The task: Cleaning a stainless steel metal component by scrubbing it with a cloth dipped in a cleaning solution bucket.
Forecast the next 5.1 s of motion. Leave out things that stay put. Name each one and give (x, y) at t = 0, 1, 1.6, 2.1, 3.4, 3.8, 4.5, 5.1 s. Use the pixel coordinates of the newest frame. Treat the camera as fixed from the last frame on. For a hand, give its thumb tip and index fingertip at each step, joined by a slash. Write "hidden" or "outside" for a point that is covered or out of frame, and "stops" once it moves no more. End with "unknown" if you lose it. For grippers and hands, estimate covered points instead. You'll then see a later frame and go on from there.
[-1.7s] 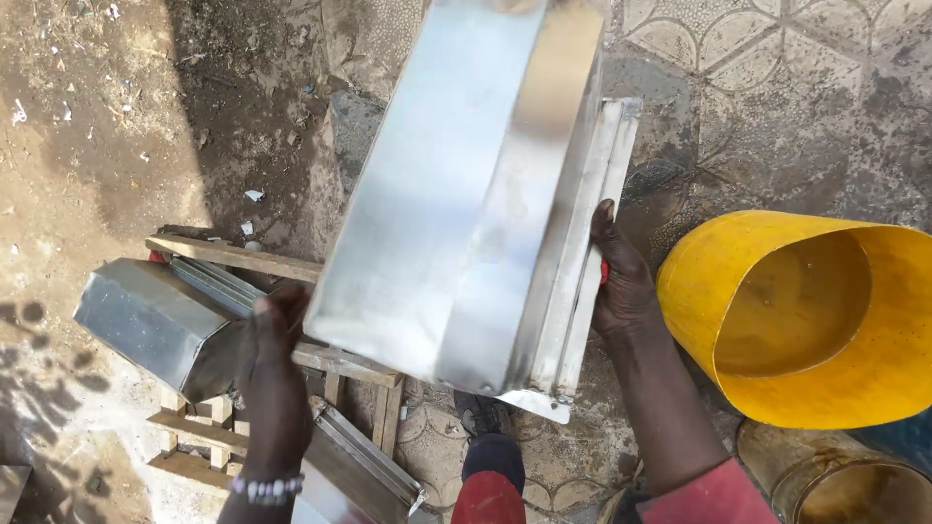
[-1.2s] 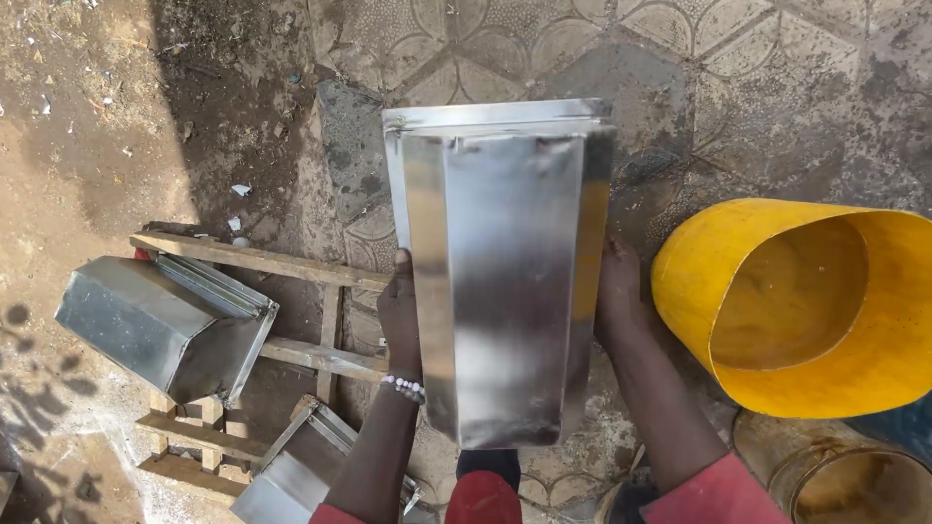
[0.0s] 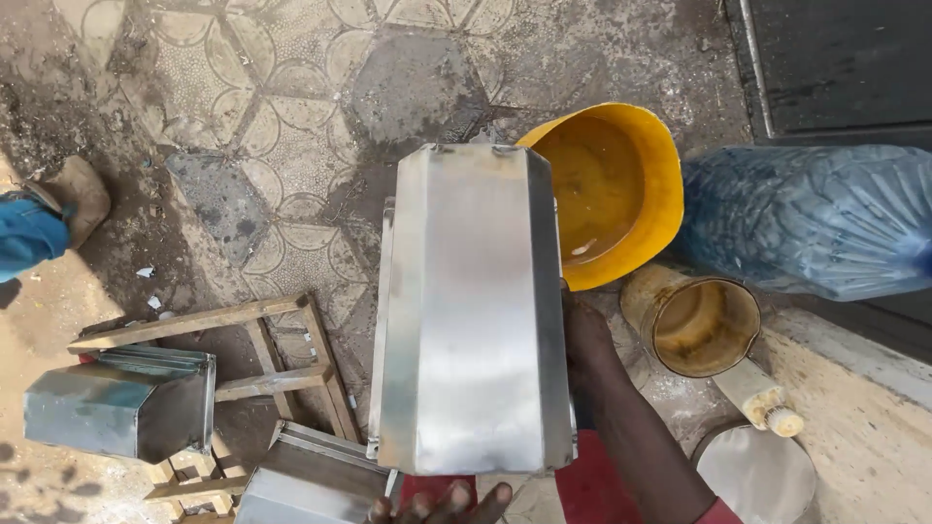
stainless steel housing: (472, 309) (556, 231) (560, 161) (517, 176) (522, 168) (518, 176) (520, 164) (533, 162)
red cloth: hidden (616, 250) (599, 203) (597, 267) (457, 191) (434, 217) (430, 199) (463, 221)
right hand: (562, 279)/(536, 302) (601, 234)/(583, 246) (582, 198)/(606, 200) (577, 229)/(573, 232) (429, 220)/(432, 206) (439, 215)/(421, 214) (438, 197)/(428, 186) (452, 227)/(456, 220)

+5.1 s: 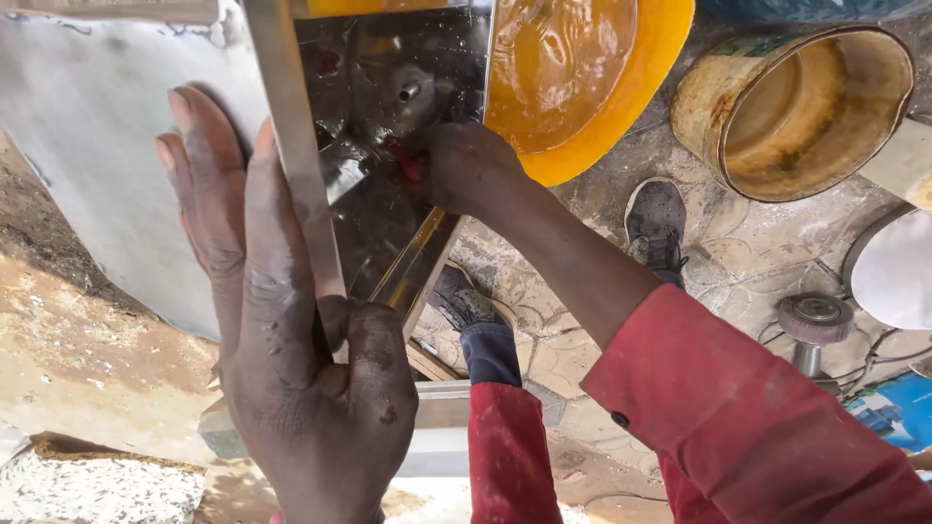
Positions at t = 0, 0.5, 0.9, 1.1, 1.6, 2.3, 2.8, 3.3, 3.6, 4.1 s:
stainless steel housing: (269, 153) (272, 160) (277, 158) (273, 167) (273, 159) (267, 157) (281, 140) (248, 151) (238, 135) (241, 140)
red cloth: (408, 164) (365, 166) (370, 165) (377, 169) (369, 170) (347, 152) (344, 264) (440, 203) (560, 29) (432, 54)
left hand: (316, 320)/(251, 159) (315, 327)/(247, 166) (314, 335)/(249, 160) (319, 310)/(257, 170) (313, 319)/(248, 169) (303, 317)/(219, 185) (306, 322)/(235, 186) (319, 297)/(239, 185) (340, 272)/(267, 162) (329, 292)/(252, 166)
right hand: (394, 183)/(402, 165) (373, 187)/(354, 137) (359, 184)/(353, 135) (362, 185)/(353, 145) (375, 170)/(355, 143) (321, 167)/(348, 152) (342, 262)/(325, 272) (446, 203)/(435, 199) (560, 48)/(561, 34) (422, 95)/(405, 44)

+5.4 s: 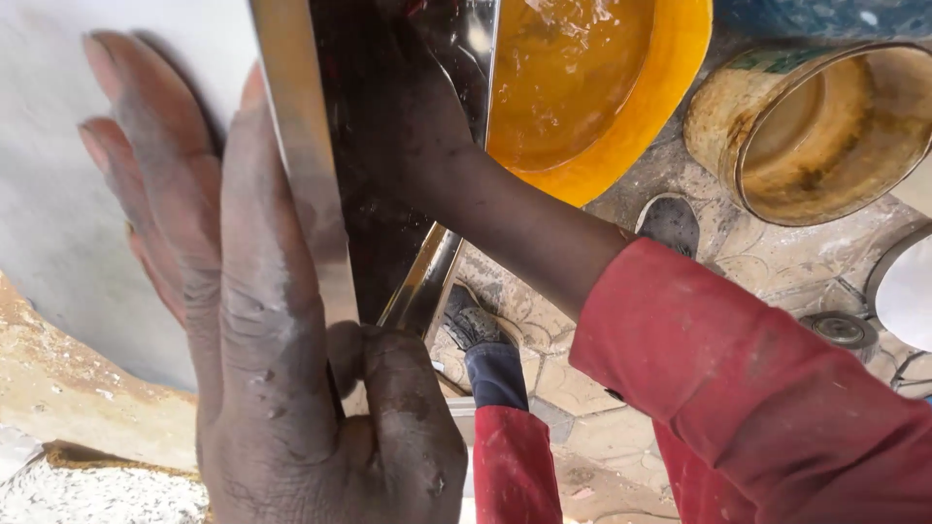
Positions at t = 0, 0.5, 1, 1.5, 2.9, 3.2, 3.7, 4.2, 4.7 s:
stainless steel housing: (262, 160) (252, 161) (273, 158) (269, 161) (270, 157) (261, 168) (251, 159) (240, 159) (232, 171)
red cloth: hidden (453, 49) (431, 166) (428, 117) outside (495, 4) (471, 156) (469, 205) (457, 199)
left hand: (346, 351)/(249, 112) (379, 174)/(340, 88) (368, 153)/(322, 75) (356, 148)/(304, 82) (267, 124)/(136, 51) (353, 316)/(215, 166) (359, 370)/(277, 145) (319, 350)/(221, 142) (347, 270)/(216, 134)
right hand: (351, 100)/(338, 16) (461, 105)/(459, 39) (456, 165)/(452, 161) (431, 93)/(436, 91) (474, 74)/(459, 12) (505, 56)/(470, 24) (512, 194)/(456, 185) (477, 210)/(489, 179) (461, 226)/(450, 197)

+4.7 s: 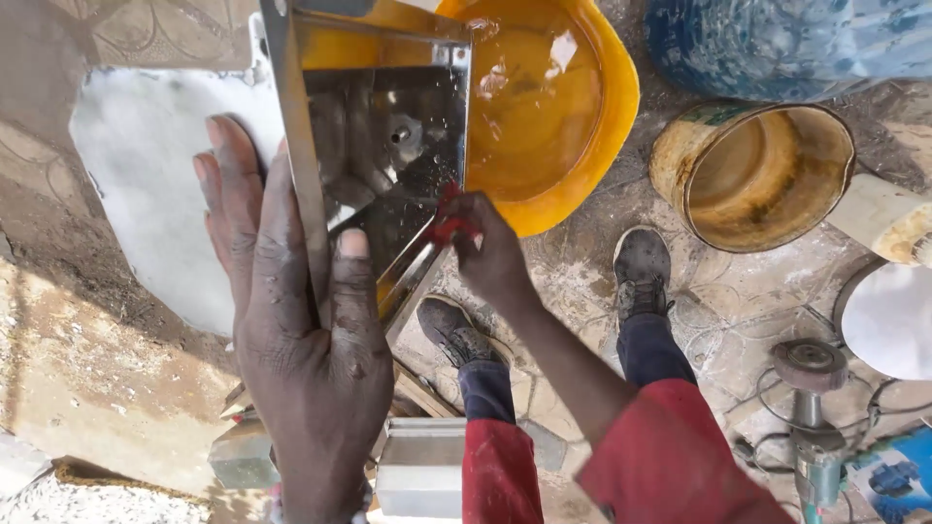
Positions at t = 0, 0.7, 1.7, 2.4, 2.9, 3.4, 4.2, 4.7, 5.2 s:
stainless steel housing: (284, 175) (299, 168) (308, 164) (315, 170) (306, 156) (280, 177) (287, 182) (290, 171) (277, 170)
red cloth: (449, 218) (439, 229) (476, 205) (433, 240) (445, 130) (453, 119) (469, 52) (378, 79) (285, 72)
left hand: (348, 240)/(277, 154) (328, 242)/(230, 164) (338, 288)/(222, 155) (347, 308)/(247, 161) (359, 309)/(267, 159) (374, 321)/(288, 152) (376, 329)/(304, 171) (374, 326)/(292, 162) (316, 302)/(196, 169)
right hand: (452, 241)/(442, 216) (447, 283)/(435, 231) (475, 249)/(483, 212) (461, 270)/(429, 233) (450, 130)/(454, 107) (465, 123)/(463, 116) (470, 38)/(471, 30) (382, 58)/(375, 38) (277, 67)/(277, 50)

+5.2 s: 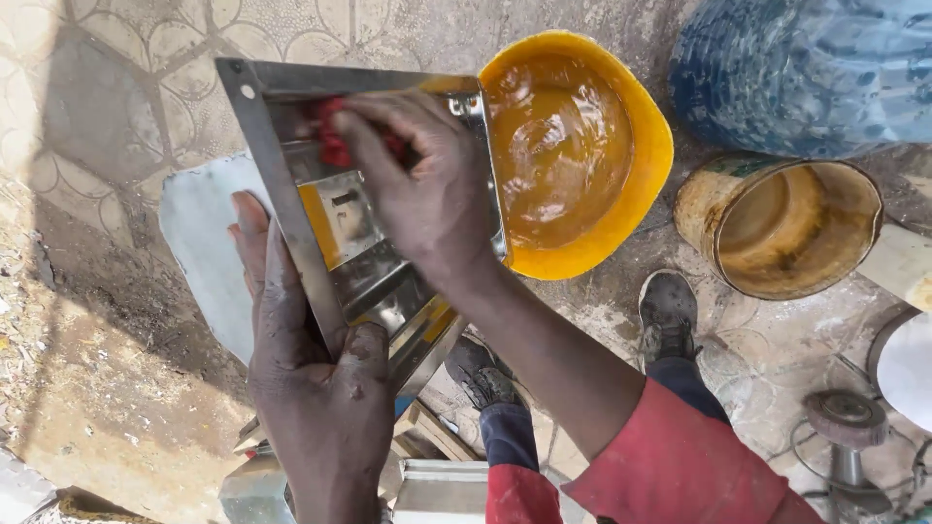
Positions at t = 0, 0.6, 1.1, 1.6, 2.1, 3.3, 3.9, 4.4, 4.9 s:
stainless steel housing: (335, 218) (321, 228) (335, 213) (320, 207) (312, 224) (314, 217) (315, 226) (325, 225) (318, 235)
red cloth: (347, 131) (415, 94) (501, 143) (537, 149) hidden hidden (404, 234) (384, 243) (380, 242)
left hand: (360, 343)/(265, 217) (348, 349)/(263, 218) (358, 352)/(290, 228) (368, 358)/(295, 227) (350, 353)/(291, 210) (295, 281)/(238, 210) (314, 307)/(224, 262) (321, 305)/(235, 240) (314, 326)/(229, 251)
right hand: (341, 128)/(339, 112) (390, 79)/(393, 74) (506, 130)/(503, 130) (524, 158)/(517, 151) (382, 210)/(380, 204) (311, 342)/(299, 342) (417, 247)/(424, 247) (406, 235)/(406, 240) (398, 246)/(395, 243)

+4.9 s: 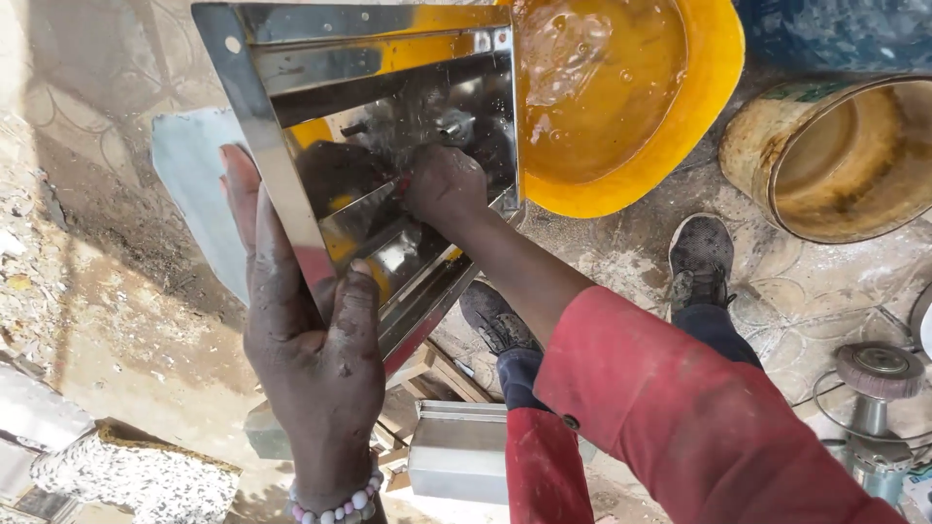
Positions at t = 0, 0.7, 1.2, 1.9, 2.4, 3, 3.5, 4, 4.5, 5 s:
stainless steel housing: (349, 160) (343, 158) (332, 151) (327, 140) (334, 137) (339, 128) (335, 100) (378, 99) (381, 17) outside
red cloth: (403, 185) (407, 95) (416, 116) (399, 108) hidden hidden (446, 54) (478, 57) (472, 37) (547, 26)
left hand: (347, 265)/(252, 174) (344, 258)/(235, 188) (343, 283)/(266, 165) (347, 279)/(277, 143) (379, 275)/(318, 125) (447, 290)/(389, 62) (344, 261)/(303, 56) (399, 287)/(331, 189) (368, 177)/(358, 198) (508, 125)/(434, 79)
right hand: (422, 190)/(418, 187) (396, 175)/(387, 91) (406, 178)/(412, 169) (381, 138)/(391, 101) (393, 149)/(388, 115) (424, 105)/(417, 94) (482, 88)/(475, 71) (501, 110)/(497, 50) (488, 118)/(489, 55) (515, 99)/(534, 12)

